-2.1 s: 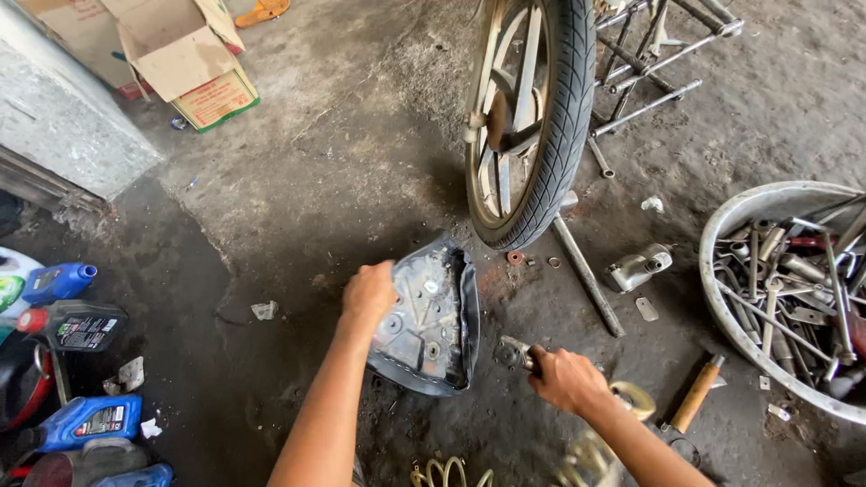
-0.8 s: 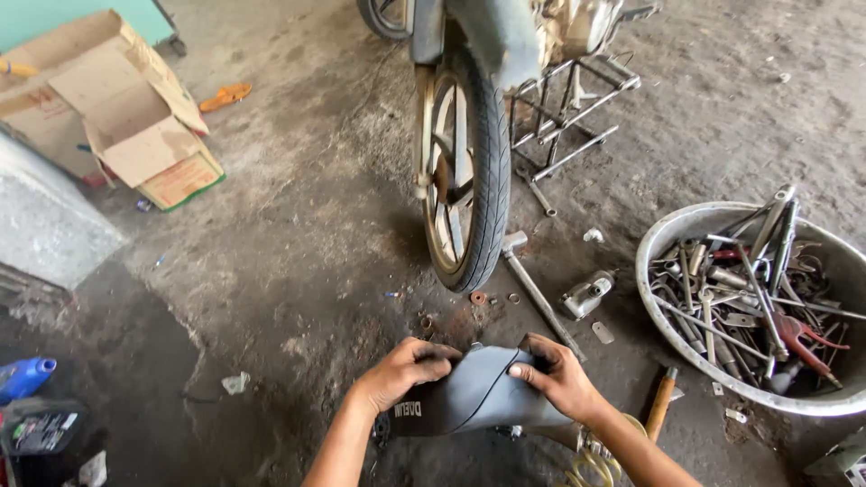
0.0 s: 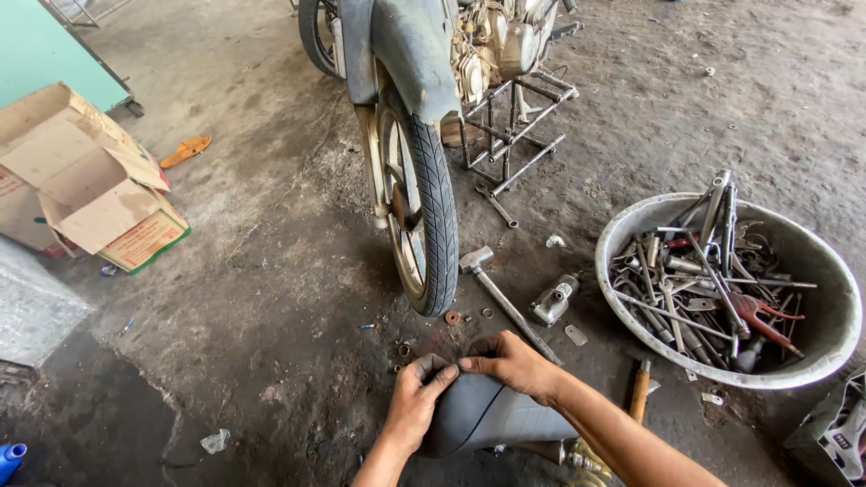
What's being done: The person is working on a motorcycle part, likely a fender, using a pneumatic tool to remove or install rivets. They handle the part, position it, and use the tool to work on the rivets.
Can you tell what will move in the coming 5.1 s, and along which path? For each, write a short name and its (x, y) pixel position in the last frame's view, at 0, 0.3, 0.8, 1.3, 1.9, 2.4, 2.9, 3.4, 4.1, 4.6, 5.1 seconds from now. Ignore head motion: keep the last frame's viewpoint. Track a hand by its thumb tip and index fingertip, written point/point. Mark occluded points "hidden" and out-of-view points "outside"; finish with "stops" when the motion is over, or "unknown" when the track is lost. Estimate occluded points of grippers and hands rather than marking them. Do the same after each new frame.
black motorcycle seat with metal base: (484, 413) (495, 413) (504, 413) (509, 399) (514, 408) (507, 401) (510, 406) (516, 401) (503, 400) (504, 409) (499, 416)
left hand: (454, 371)/(454, 382) (467, 367)/(463, 377) (515, 408)/(466, 368) (480, 353)/(466, 340) (480, 342)/(472, 344) (480, 350)/(460, 348) (477, 353)/(470, 348) (467, 346)/(464, 350) (480, 356)/(460, 352) (472, 358)/(464, 356) (486, 440)/(467, 381)
right hand: (464, 367)/(468, 377) (475, 364)/(479, 377) (480, 357)/(484, 370) (492, 352)/(490, 335) (491, 338)/(500, 350) (485, 350)/(494, 333) (490, 340)/(504, 352) (485, 347)/(493, 345) (486, 358)/(492, 342) (484, 355)/(497, 360) (490, 418)/(493, 379)

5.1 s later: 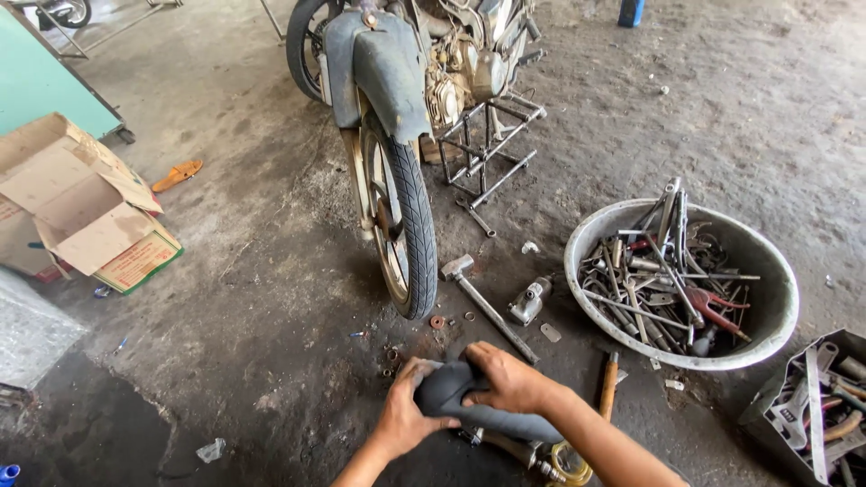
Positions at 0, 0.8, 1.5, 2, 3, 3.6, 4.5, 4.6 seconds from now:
black motorcycle seat with metal base: (476, 403) (368, 429) (352, 433) (356, 426) (353, 425) (353, 419) stops
pneumatic staple gun: (507, 445) (507, 445) (489, 419) (461, 437) (440, 450) (434, 446) (443, 459) (441, 456)
yellow coiled air hose: (571, 467) (571, 467) (571, 467) outside outside outside outside outside
left hand: (464, 425)/(446, 372) outside outside outside outside outside outside outside
right hand: (468, 405)/(471, 369) outside/(434, 479) (502, 445)/(495, 408) (468, 462)/(471, 461) (454, 468)/(462, 465) (450, 466)/(454, 460) (457, 483)/(465, 481) (454, 484)/(455, 482)

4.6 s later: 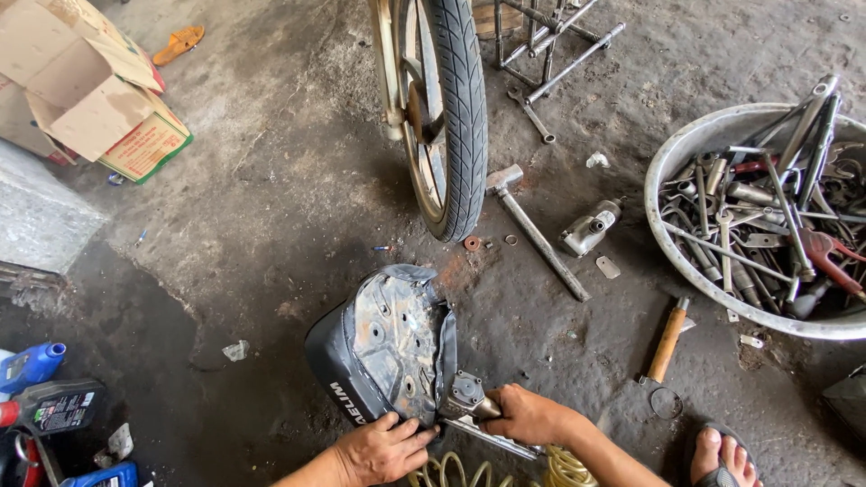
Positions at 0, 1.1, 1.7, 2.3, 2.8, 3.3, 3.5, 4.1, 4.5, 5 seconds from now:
black motorcycle seat with metal base: (384, 352) (382, 344) (382, 343) (433, 333) (428, 342) (429, 337) (433, 335) stops
pneumatic staple gun: (476, 406) (480, 399) (471, 405) (541, 319) (558, 383) (546, 360) (546, 356) (526, 357) (526, 359) (552, 356)
yellow coiled air hose: (567, 471) (562, 471) (558, 472) (604, 407) (592, 432) (584, 425) (588, 425) (580, 429) (580, 435) (577, 448)
left hand: (416, 456)/(420, 450) (410, 439)/(414, 433) (412, 436)/(412, 431) (512, 373)/(510, 360) (494, 394)/(506, 363) (495, 390)/(503, 359) (497, 388)/(506, 359) (496, 386)/(497, 371) (492, 389)/(492, 380) (497, 384)/(495, 374)
right hand: (487, 431)/(488, 427) (489, 423)/(493, 423) (481, 427)/(486, 424) (559, 343)/(564, 335) (577, 389)/(564, 375) (568, 376)/(560, 360) (569, 372)/(555, 349) (553, 367)/(553, 356) (551, 370)/(553, 361) (565, 381)/(568, 380)

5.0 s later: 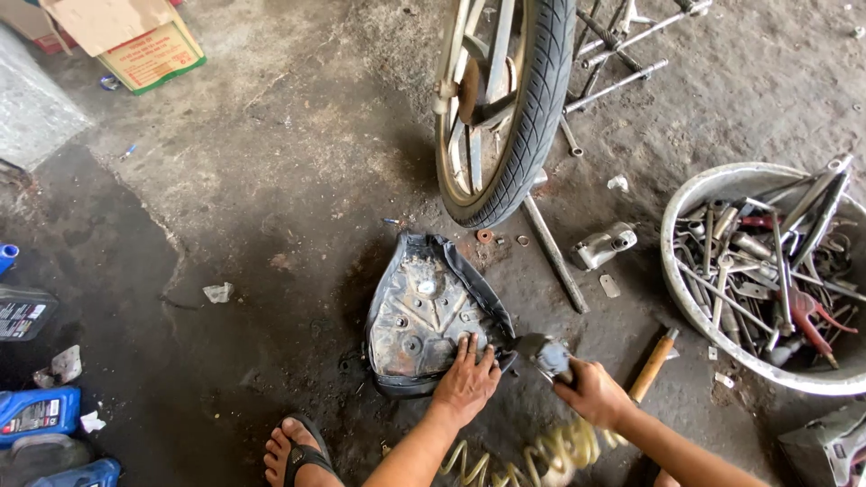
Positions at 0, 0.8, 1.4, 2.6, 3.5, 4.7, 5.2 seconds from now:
pneumatic staple gun: (553, 360) (514, 370) (529, 370) (502, 371) (518, 386) (538, 377) (578, 375)
yellow coiled air hose: (558, 450) (544, 466) (550, 470) (539, 482) (517, 483) (538, 479) (586, 460)
left hand: (486, 378)/(485, 368) (484, 379)/(488, 365) (484, 378)/(486, 367) (465, 393)/(473, 382) (463, 392)/(468, 340) (487, 387)/(470, 340) (373, 348)/(380, 343)
right hand: (557, 386)/(560, 386) (532, 393)/(532, 383) (536, 400)/(539, 392) (513, 401)/(516, 399) (514, 414)/(515, 413) (532, 410)/(535, 397) (570, 399)/(574, 364)

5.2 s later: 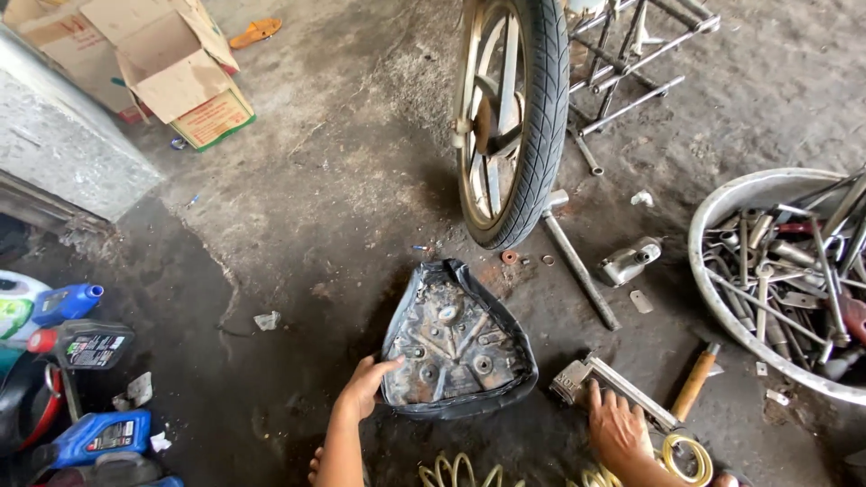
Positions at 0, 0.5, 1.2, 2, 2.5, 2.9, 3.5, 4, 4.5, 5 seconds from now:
black motorcycle seat with metal base: (453, 344) (481, 346) (513, 395) (498, 385) (515, 379) (515, 383) (497, 362) (482, 358) (477, 353) (488, 364)
pneumatic staple gun: (602, 387) (620, 398) stops
yellow coiled air hose: (616, 475) (681, 466) stops
left hand: (399, 361)/(406, 358) (415, 335)/(410, 328) (491, 347)/(488, 335) (472, 316)/(470, 309) (470, 338)/(461, 301) (493, 337)/(479, 316) (469, 290)/(462, 301) (406, 301)/(410, 286) (431, 307)/(423, 293) (441, 305)/(441, 300)
right hand: (598, 414)/(600, 377) (442, 417)/(449, 372) (509, 349)/(513, 350) (487, 320)/(502, 337) (477, 297)/(476, 288) (487, 338)/(492, 328) (463, 299)/(475, 304) (427, 321)/(438, 300) (419, 305)/(442, 304) (451, 333)/(457, 303)

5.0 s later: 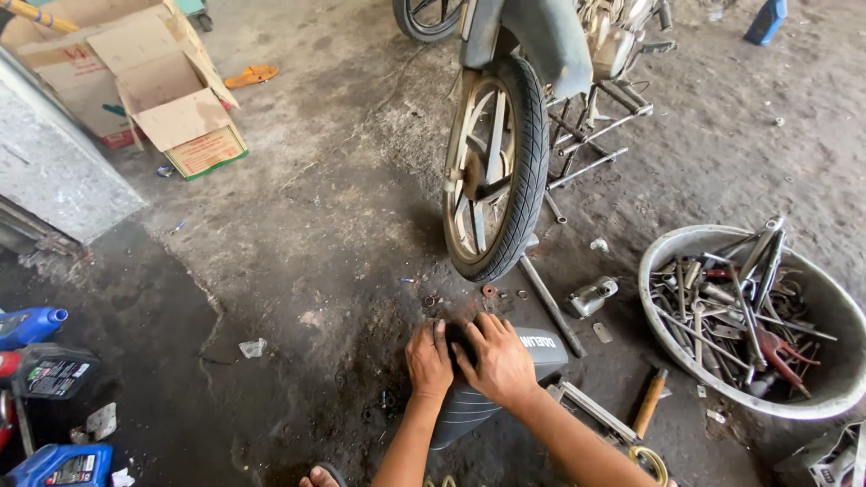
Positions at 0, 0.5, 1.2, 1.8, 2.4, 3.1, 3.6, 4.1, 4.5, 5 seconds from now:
black motorcycle seat with metal base: (487, 379) (499, 380) (504, 384) (500, 388) stops
left hand: (442, 327)/(441, 324) (465, 342)/(457, 323) (477, 337)/(475, 330) (461, 338)/(461, 330) (449, 325)/(449, 323) (456, 322)/(455, 330) (457, 324)/(456, 327) (463, 318)/(458, 331) (452, 323)/(450, 333) (465, 333)/(460, 329)
right hand: (456, 348)/(461, 322) (468, 344)/(488, 332) (487, 342)/(500, 341) (471, 350)/(482, 342) (456, 336)/(468, 334) (463, 342)/(477, 330) (463, 335)/(475, 333) (470, 337)/(482, 332) (467, 337)/(474, 334) (509, 314)/(497, 290)

